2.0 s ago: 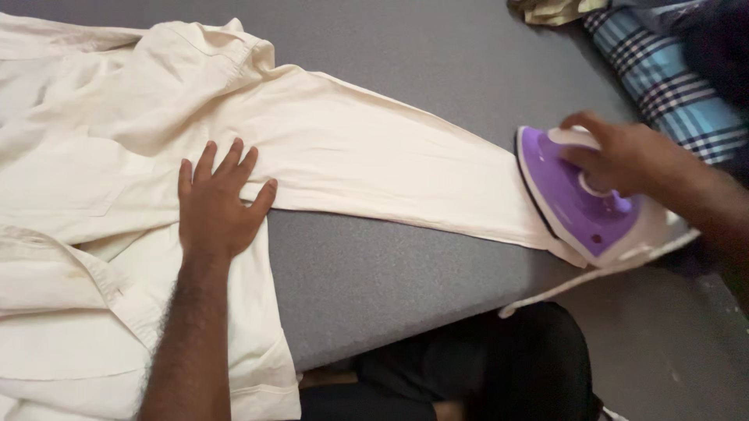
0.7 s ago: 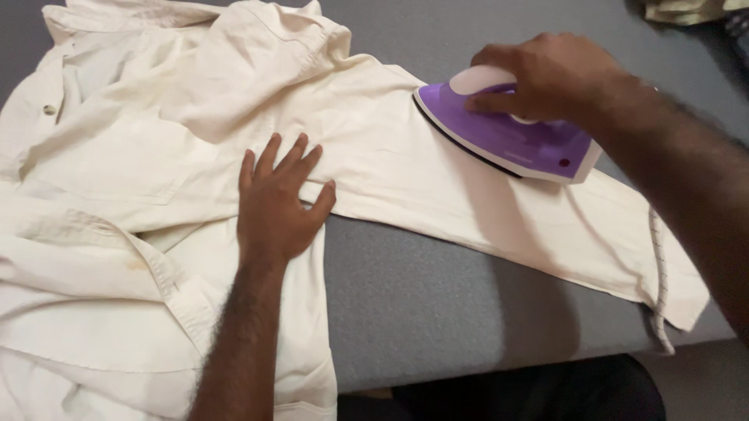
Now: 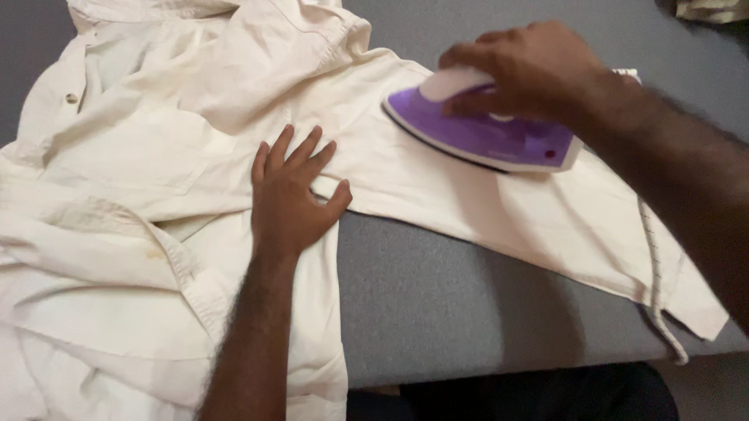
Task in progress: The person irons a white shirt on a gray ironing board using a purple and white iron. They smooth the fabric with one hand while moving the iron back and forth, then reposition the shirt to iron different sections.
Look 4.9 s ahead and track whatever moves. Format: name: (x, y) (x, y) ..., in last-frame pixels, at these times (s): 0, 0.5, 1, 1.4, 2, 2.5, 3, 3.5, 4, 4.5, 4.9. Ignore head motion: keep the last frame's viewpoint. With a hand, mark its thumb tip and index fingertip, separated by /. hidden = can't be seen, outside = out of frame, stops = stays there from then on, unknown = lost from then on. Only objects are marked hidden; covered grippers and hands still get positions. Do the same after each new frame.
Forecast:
purple and white iron: (486, 125) (592, 240) (590, 236) (495, 189) (411, 154) (530, 205) (631, 227) (622, 216) (700, 261) (644, 204) (596, 244)
left hand: (344, 187)/(333, 147) (341, 183)/(331, 145) (339, 181)/(328, 143) (329, 183)/(324, 145) (344, 186)/(327, 143) (336, 180)/(323, 143) (335, 180)/(322, 142) (333, 178)/(320, 140) (334, 176)/(321, 140) (331, 175)/(320, 140) (340, 181)/(319, 142)
right hand: (454, 113)/(444, 66) (568, 220)/(557, 182) (573, 222)/(555, 185) (462, 178)/(452, 131) (373, 128)/(384, 86) (498, 164)/(516, 129) (607, 181)/(637, 151) (609, 174)/(623, 137) (678, 230)/(678, 190) (618, 175)/(634, 135) (564, 218)/(550, 191)

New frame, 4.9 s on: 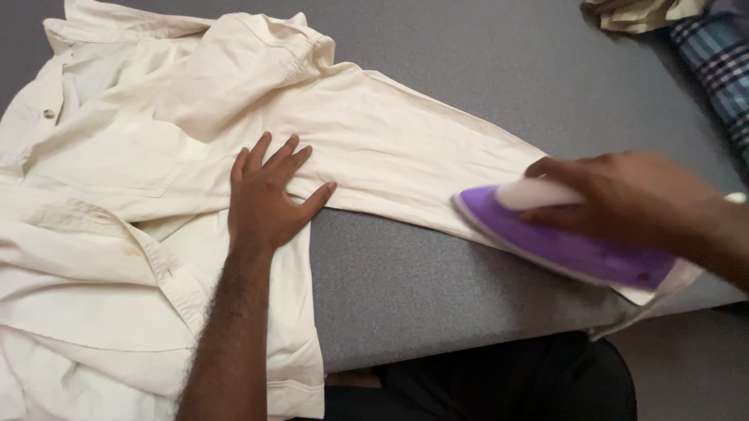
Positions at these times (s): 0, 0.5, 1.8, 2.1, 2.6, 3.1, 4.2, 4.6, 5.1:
purple and white iron: (568, 237) (450, 216) (535, 198) (637, 222) (690, 241) (607, 267) (414, 153) (410, 125) (470, 207)
left hand: (331, 188)/(309, 151) (337, 204)/(307, 144) (327, 196)/(308, 160) (329, 196)/(309, 161) (327, 195)/(309, 154) (462, 278)/(462, 238) (355, 212)/(329, 161) (353, 210)/(328, 160) (343, 201)/(319, 163)
right hand: (538, 215)/(525, 191) (411, 194)/(423, 161) (534, 177)/(516, 130) (633, 183)/(622, 153) (674, 205)/(666, 174) (580, 247)/(552, 205) (381, 132)/(379, 90) (378, 101)/(378, 56) (441, 195)/(418, 154)

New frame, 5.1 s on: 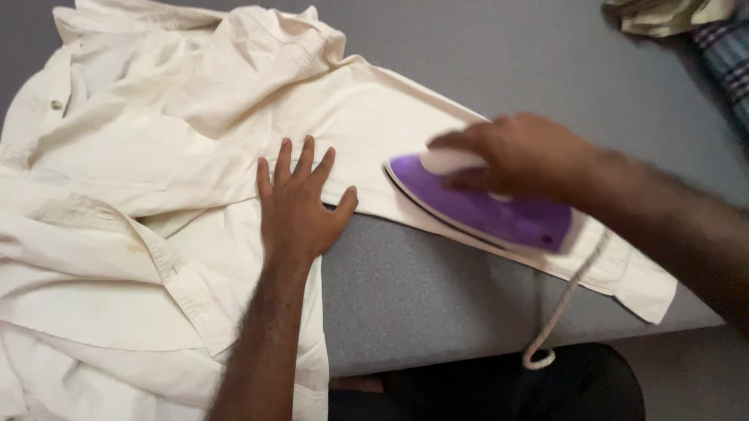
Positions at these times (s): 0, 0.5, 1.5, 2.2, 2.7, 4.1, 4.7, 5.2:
purple and white iron: (482, 202) (647, 259) (650, 228) (579, 160) (577, 196) (535, 177) (705, 225) (571, 239)
right hand: (453, 188)/(430, 147) (617, 233)/(599, 195) (616, 197)/(616, 158) (550, 131)/(544, 93) (555, 171)/(532, 133) (528, 133)/(510, 101) (700, 188)/(669, 169) (531, 216)/(510, 177)

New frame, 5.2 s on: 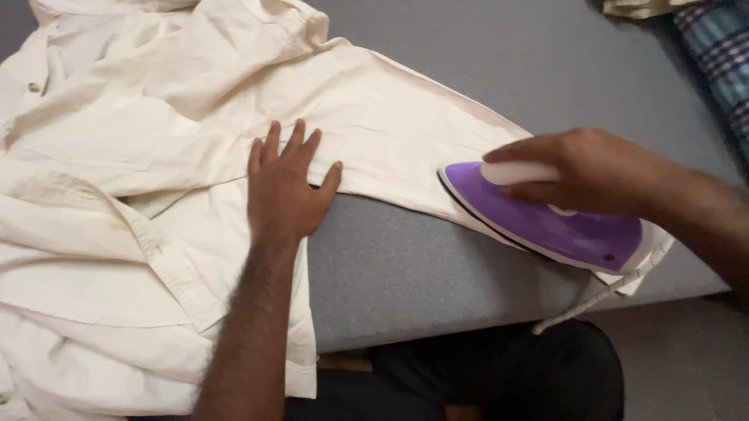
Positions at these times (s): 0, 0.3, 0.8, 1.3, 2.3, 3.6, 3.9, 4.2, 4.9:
purple and white iron: (544, 216) (479, 189) (447, 143) (451, 145) (635, 231) (410, 115) (423, 115) (480, 136) (587, 176)
left hand: (338, 167)/(317, 133) (337, 170)/(316, 134) (323, 168)/(308, 135) (317, 171)/(303, 134) (311, 166)/(303, 136) (333, 179)/(307, 136) stops
right hand: (508, 195)/(490, 160) (441, 168)/(431, 133) (419, 105)/(424, 66) (415, 133)/(405, 88) (598, 195)/(618, 160) (378, 92)/(386, 34) (394, 93)/(410, 45) (450, 104)/(472, 72) (556, 143)/(587, 108)

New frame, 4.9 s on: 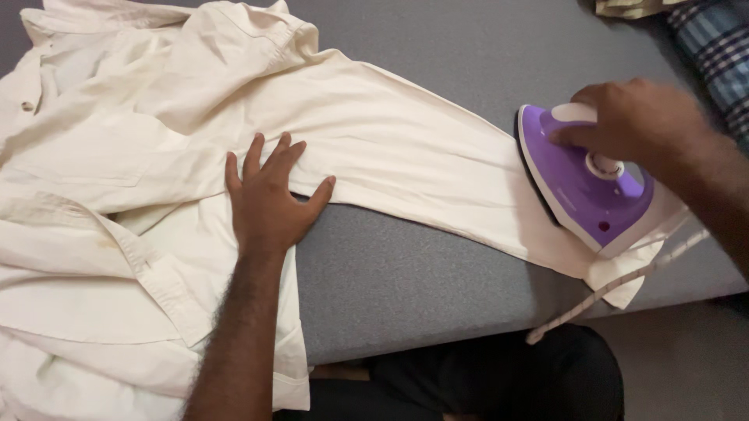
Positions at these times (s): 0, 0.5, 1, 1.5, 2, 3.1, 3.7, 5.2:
purple and white iron: (589, 175) (659, 230) (609, 232) (568, 194) (554, 204) (561, 200) (544, 197) (487, 220)
left hand: (331, 183)/(302, 146) (329, 187)/(301, 151) (325, 188)/(300, 154) (332, 182)/(341, 161) (476, 270)/(470, 253) (172, 287)/(175, 275) (74, 337)/(77, 326) (442, 270)/(433, 239)
right hand: (556, 142)/(587, 105) (618, 219)/(571, 200) (575, 207)/(572, 165) (534, 169)/(547, 125) (520, 181)/(534, 134) (526, 174)/(544, 129) (512, 174)/(529, 130) (446, 182)/(446, 138)

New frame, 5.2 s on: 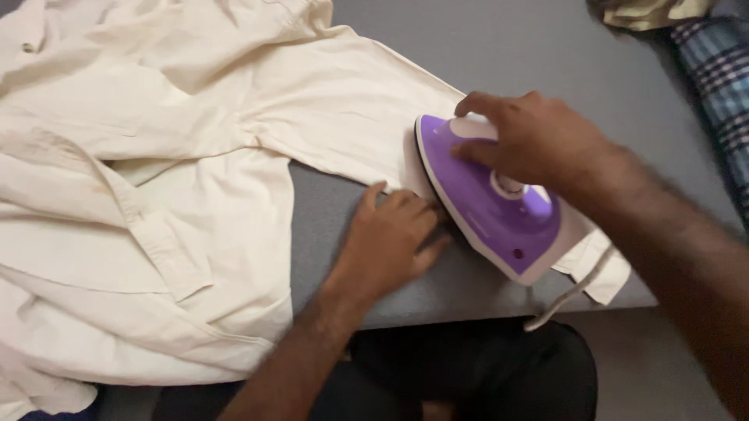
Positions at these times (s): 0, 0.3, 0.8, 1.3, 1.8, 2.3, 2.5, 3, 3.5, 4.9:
purple and white iron: (491, 196) (496, 200) (636, 228) (653, 204) (442, 183) (469, 127) (468, 129) (448, 194) (388, 152) (643, 219)
left hand: (442, 243)/(436, 213) (367, 168)/(340, 127) (360, 166)/(330, 123) (361, 167)/(330, 123) (358, 174)/(319, 110) (358, 174)/(318, 108) (356, 175)/(317, 106) (352, 176)/(317, 110) (351, 174)/(321, 122) (350, 165)/(318, 116)
right hand: (456, 155)/(461, 114) (458, 160)/(465, 126) (606, 183)/(626, 155) (613, 173)/(617, 132) (404, 160)/(406, 118) (436, 100)/(446, 61) (437, 107)/(449, 63) (409, 166)/(412, 123) (357, 110)/(355, 76) (642, 166)/(653, 158)

